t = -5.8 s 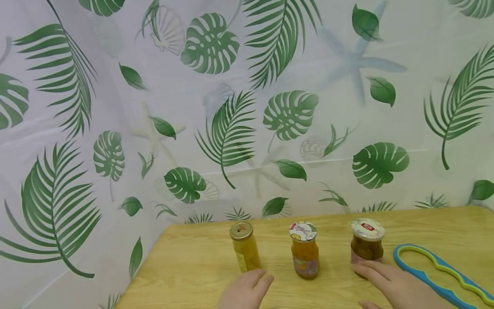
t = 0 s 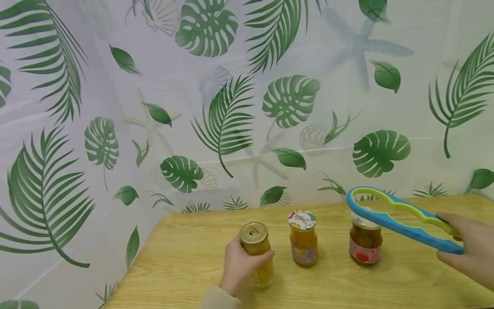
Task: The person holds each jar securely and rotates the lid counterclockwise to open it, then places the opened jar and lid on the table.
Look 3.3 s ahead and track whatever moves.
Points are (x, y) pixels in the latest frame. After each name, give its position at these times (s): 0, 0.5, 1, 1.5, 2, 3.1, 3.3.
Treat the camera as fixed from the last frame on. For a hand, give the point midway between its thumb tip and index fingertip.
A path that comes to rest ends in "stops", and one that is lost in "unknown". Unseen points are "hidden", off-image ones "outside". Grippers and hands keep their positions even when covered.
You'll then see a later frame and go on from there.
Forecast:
blue and green jar opener: (406, 220) (336, 227) (315, 247) (309, 251) (309, 255) (308, 258) (307, 260)
slim jar of yellow fruit: (259, 258) (289, 270) (306, 279) (306, 283) (307, 286) (307, 289) (307, 290)
small gold metal lid: (254, 233) (285, 241) (303, 249) (305, 252) (307, 255) (307, 258) (306, 260)
left hand: (273, 233) (302, 241) (317, 247) (321, 251) (323, 254) (324, 260) (323, 262)
right hand: (430, 227) (360, 232) (339, 244) (333, 249) (333, 251) (332, 254) (332, 255)

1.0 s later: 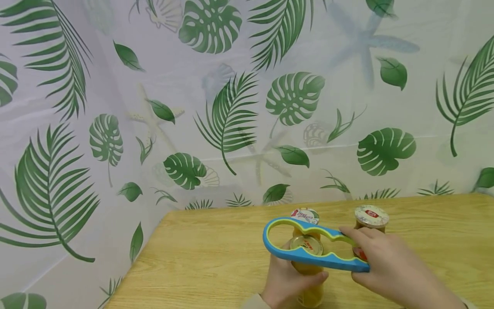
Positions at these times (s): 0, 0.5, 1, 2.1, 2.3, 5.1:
blue and green jar opener: (318, 245) (312, 249) (312, 253) (311, 256) (310, 258) (308, 272)
slim jar of yellow fruit: (309, 277) (309, 281) (310, 284) (310, 287) (310, 288) hidden
small gold metal lid: (306, 247) (309, 250) (310, 253) (310, 256) (309, 258) (308, 270)
left hand: (320, 245) (325, 249) (327, 252) (327, 258) (326, 260) unknown
right hand: (343, 242) (336, 247) (336, 249) (336, 252) (335, 253) (335, 259)

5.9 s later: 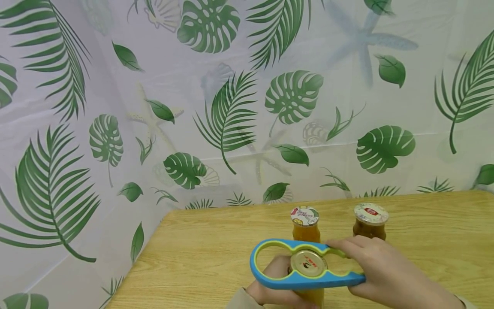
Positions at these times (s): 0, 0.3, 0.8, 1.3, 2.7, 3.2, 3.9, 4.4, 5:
blue and green jar opener: (309, 265) (314, 258) (313, 260) (311, 264) (307, 269) (306, 264) (293, 259) (276, 263) (266, 277)
slim jar of yellow fruit: hidden (303, 284) (279, 264) (260, 251) (255, 246) (254, 241) (254, 235) stops
small gold metal lid: (308, 264) (313, 257) (313, 260) (311, 263) (306, 267) (304, 262) (291, 257) (270, 267) (259, 278)
right hand: (336, 255) (340, 251) (339, 252) (337, 254) (333, 258) (331, 253) (317, 257) (301, 276) (287, 283)

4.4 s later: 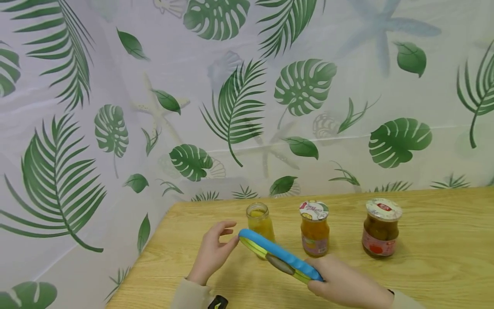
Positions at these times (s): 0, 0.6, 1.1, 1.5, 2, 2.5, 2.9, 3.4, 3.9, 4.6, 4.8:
blue and green jar opener: (284, 258) (274, 272) (274, 281) (278, 279) (280, 280) (280, 279) (276, 281) (274, 283) (283, 272) (332, 241) (341, 237)
small gold metal lid: (280, 264) (268, 275) (268, 284) (271, 280) (273, 279) (273, 279) (274, 273) stops
left hand: (247, 223) (239, 227) (240, 228) (242, 229) (243, 230) (243, 230) (243, 231) (244, 230) (242, 230) (257, 233) (264, 232)
right hand: (310, 272) (296, 279) (293, 282) (294, 280) (296, 278) (296, 276) (294, 277) (295, 278) (304, 268) (346, 244) (354, 240)

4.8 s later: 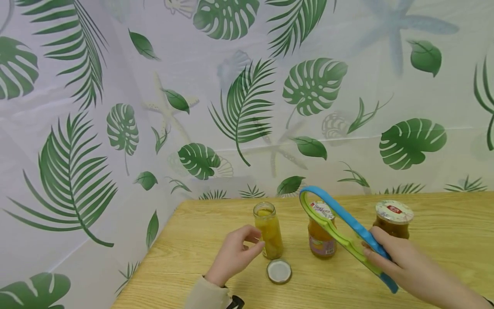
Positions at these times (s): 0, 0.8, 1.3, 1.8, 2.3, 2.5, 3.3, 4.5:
blue and green jar opener: (350, 239) (396, 229) (408, 226) (396, 217) (396, 214) (392, 216) (378, 232) (360, 253)
jar of orange fruit with purple label: (322, 235) (322, 235) (323, 236) (322, 236) (324, 251) (325, 255) (332, 271) (327, 269)
white lid with colorful fruit print: (322, 210) (322, 210) (321, 212) (320, 212) (322, 226) (324, 230) (329, 246) (326, 242)
left hand: (271, 232) (313, 221) (322, 213) (324, 216) (329, 231) (334, 234) (343, 250) (338, 245)
right hand: (362, 243) (409, 237) (415, 234) (411, 235) (413, 227) (411, 226) (400, 238) (381, 252)

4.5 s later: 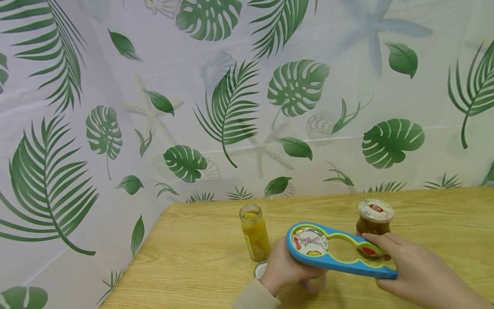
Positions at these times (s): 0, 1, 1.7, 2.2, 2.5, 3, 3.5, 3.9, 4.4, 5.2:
blue and green jar opener: (343, 251) (345, 254) (352, 263) (351, 264) (351, 263) (350, 262) (353, 259) (354, 257) (353, 258) (356, 261)
jar of orange fruit with purple label: (312, 269) (312, 272) (318, 289) (317, 289) (317, 289) (317, 289) (315, 285) (313, 278) (313, 278) (309, 250)
white lid with colorful fruit print: (310, 241) (311, 243) (315, 259) (315, 260) (315, 260) (314, 258) (317, 253) (318, 252) (318, 252) (319, 257)
left hand: (323, 244) (324, 245) (328, 260) (327, 261) (329, 263) (329, 263) (329, 261) (327, 256) (323, 255) (309, 238)
right hand: (364, 250) (370, 251) (375, 255) (374, 254) (373, 254) (373, 254) (376, 252) stops

